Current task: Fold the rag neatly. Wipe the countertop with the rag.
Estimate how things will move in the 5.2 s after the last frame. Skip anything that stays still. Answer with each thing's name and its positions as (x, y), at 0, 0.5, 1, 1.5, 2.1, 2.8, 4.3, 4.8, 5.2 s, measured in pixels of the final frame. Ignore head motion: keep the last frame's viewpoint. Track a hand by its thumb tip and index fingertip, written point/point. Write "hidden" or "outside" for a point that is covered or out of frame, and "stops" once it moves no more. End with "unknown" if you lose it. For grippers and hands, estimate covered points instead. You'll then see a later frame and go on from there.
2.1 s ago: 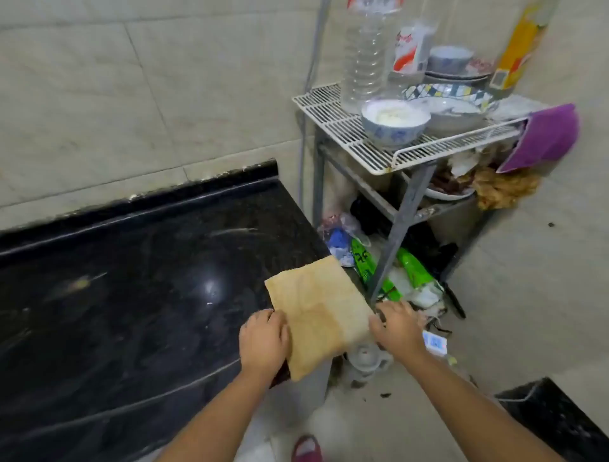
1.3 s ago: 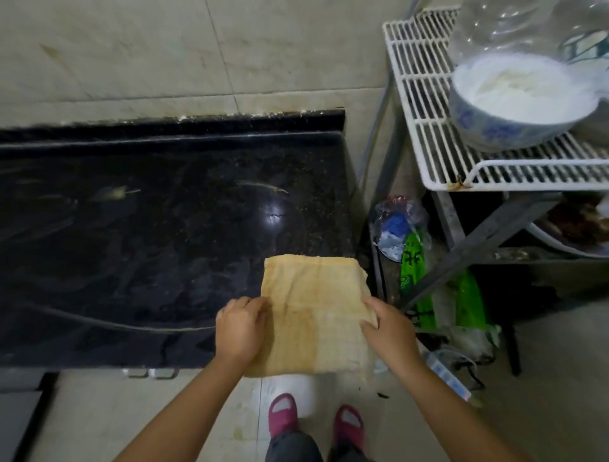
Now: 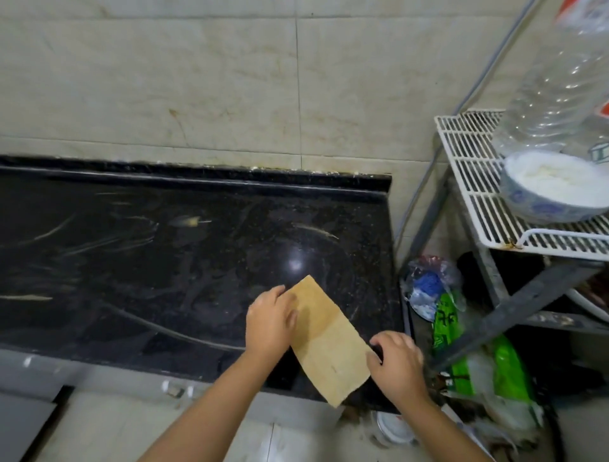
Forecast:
yellow rag: (325, 341) (322, 339) (324, 338) (329, 321) (352, 351) (374, 350) (261, 354) (254, 297) (312, 323)
left hand: (294, 322)/(294, 303) (300, 342)/(293, 331) (299, 335)/(291, 323) (299, 318)/(299, 322) (320, 306)/(316, 281) (273, 308)/(270, 292) (205, 352)/(193, 363) (200, 360)/(204, 377) (194, 364)/(197, 366)
right hand: (368, 369)/(368, 355) (344, 315)/(341, 312) (347, 309)/(338, 300) (353, 298)/(348, 300) (386, 318)/(382, 317) (351, 336)/(360, 318) (240, 377)/(240, 362) (229, 305)/(229, 286) (292, 334)/(280, 315)

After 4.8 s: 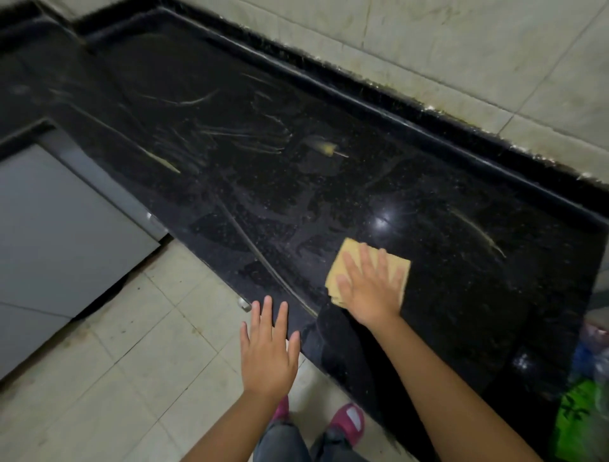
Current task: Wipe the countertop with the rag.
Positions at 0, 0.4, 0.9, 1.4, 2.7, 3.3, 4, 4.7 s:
yellow rag: (368, 277) (431, 353) (370, 370) (504, 322) (495, 322) (537, 271) (507, 228) (530, 216)
left hand: (291, 317)/(283, 326) (284, 318)/(282, 314) (287, 314)/(279, 319) (386, 325)/(369, 323) (396, 315)/(379, 295) (427, 281)/(399, 281) (417, 283)/(397, 272) (425, 281)/(401, 270)
right hand: (339, 272)/(344, 248) (399, 349)/(390, 315) (347, 389)/(340, 356) (471, 304)/(482, 282) (461, 312)/(460, 294) (512, 256)/(519, 241) (481, 220)/(486, 205) (505, 204)/(514, 191)

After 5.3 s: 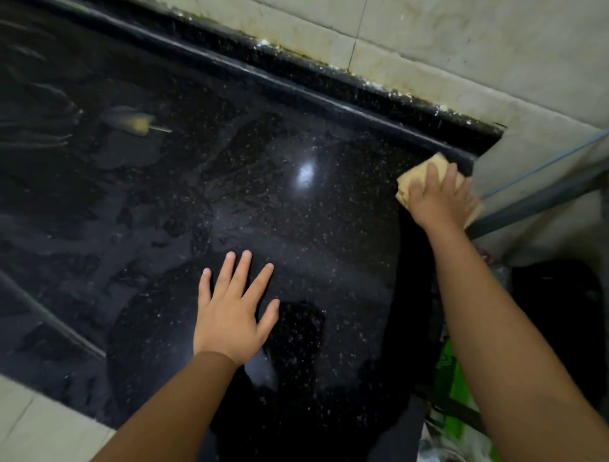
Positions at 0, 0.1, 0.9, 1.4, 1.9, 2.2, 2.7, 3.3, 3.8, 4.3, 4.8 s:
yellow rag: (438, 191) (419, 172) (402, 166) (341, 211) (401, 167) (324, 251) (393, 256) (137, 348) (88, 313) (202, 318) (24, 357)
left hand: (276, 286)/(263, 269) (276, 286)/(264, 269) (272, 296)/(263, 267) (277, 287)/(263, 270) (277, 284)/(262, 272) (275, 288)/(262, 271) (279, 300)/(270, 252) outside outside/(3, 313) outside/(18, 326) outside
right hand: (416, 180)/(431, 164) (392, 162)/(407, 146) (373, 155)/(389, 139) (311, 216)/(309, 187) (373, 158)/(388, 138) (292, 250)/(289, 221) (363, 245)/(372, 217) (94, 363)/(109, 335) (40, 311)/(82, 295) (169, 300)/(203, 270) outside

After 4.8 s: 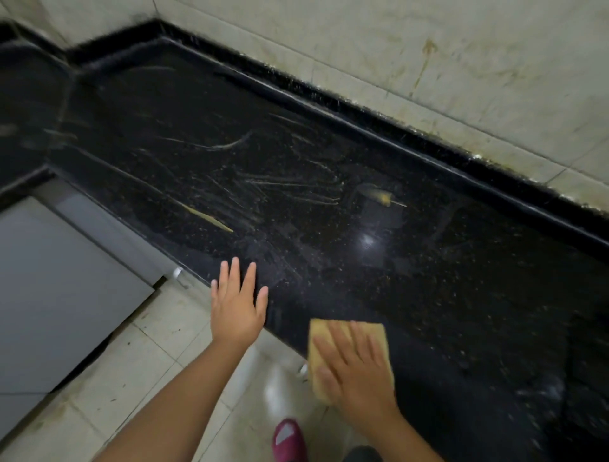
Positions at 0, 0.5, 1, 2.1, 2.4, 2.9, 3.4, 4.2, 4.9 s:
yellow rag: (350, 360) (366, 268) (475, 369) (441, 228) (441, 290) (434, 201) (507, 246) (524, 267) (400, 195)
left hand: (265, 285)/(251, 260) (267, 286)/(256, 277) (273, 285)/(262, 271) (374, 271)/(353, 277) (372, 273)/(352, 275) (373, 282)/(360, 266) (374, 271)/(356, 267) (378, 268)/(359, 269) (379, 270)/(363, 262)
right hand: (325, 352)/(318, 321) (341, 257)/(346, 244) (445, 353)/(437, 332) (422, 220)/(424, 204) (426, 285)/(414, 289) (414, 194)/(417, 181) (483, 239)/(478, 227) (499, 261)/(489, 255) (383, 190)/(383, 176)

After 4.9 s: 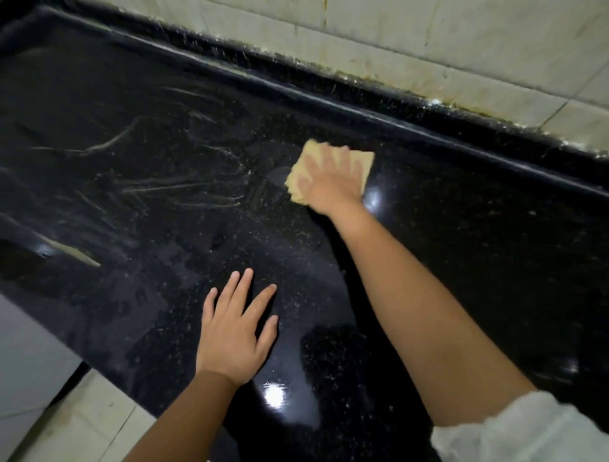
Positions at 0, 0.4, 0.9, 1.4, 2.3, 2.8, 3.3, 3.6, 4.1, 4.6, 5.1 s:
yellow rag: (329, 174) (439, 260) (292, 173) (450, 244) (367, 395) (174, 309) (199, 393) (160, 295) (196, 332) (117, 368) (132, 369)
left hand: (274, 302)/(269, 283) (274, 301)/(270, 285) (270, 301)/(269, 284) (272, 302)/(270, 286) (261, 319)/(267, 276) (41, 338)/(78, 316) (50, 297)/(84, 276) (66, 303)/(80, 274) (64, 303)/(82, 276) (54, 345)/(58, 318) (24, 353)/(40, 327)
right hand: (301, 174)/(305, 151) (400, 257)/(406, 229) (263, 177)/(263, 155) (411, 247)/(407, 218) (332, 379)/(341, 336) (119, 298)/(169, 272) (143, 378)/(229, 329) (112, 283)/(163, 260) (150, 314)/(209, 279) (43, 404)/(157, 315) (88, 369)/(124, 338)

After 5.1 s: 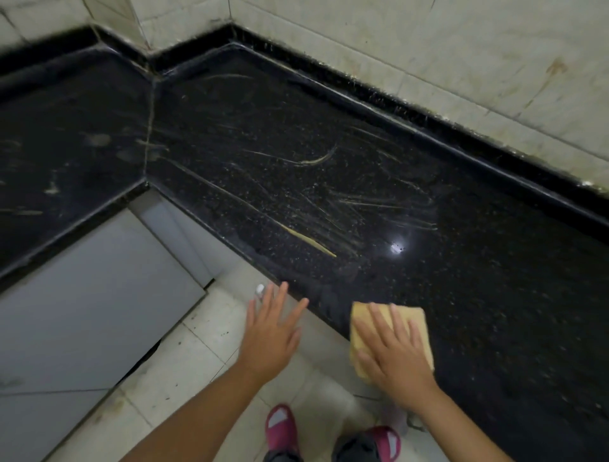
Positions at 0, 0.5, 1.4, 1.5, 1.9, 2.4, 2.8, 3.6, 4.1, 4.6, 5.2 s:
yellow rag: (390, 343) (317, 279) (344, 288) (373, 317) (390, 241) (435, 313) (416, 248) (349, 263) (491, 277) (406, 238) (456, 192)
left hand: (300, 315)/(302, 298) (252, 309)/(250, 297) (299, 253)/(294, 245) (299, 254)/(293, 246) (299, 254)/(292, 252) (301, 254)/(289, 256) (300, 254)/(287, 255) (303, 258)/(295, 251) (318, 255)/(314, 253) (359, 241)/(360, 224) (362, 245)/(351, 240)
right hand: (360, 336)/(359, 319) (289, 275)/(291, 258) (322, 273)/(322, 272) (347, 308)/(344, 300) (366, 231)/(371, 215) (408, 307)/(401, 283) (392, 236)/(396, 224) (327, 257)/(318, 248) (467, 261)/(465, 244) (388, 226)/(377, 229) (437, 181)/(442, 171)

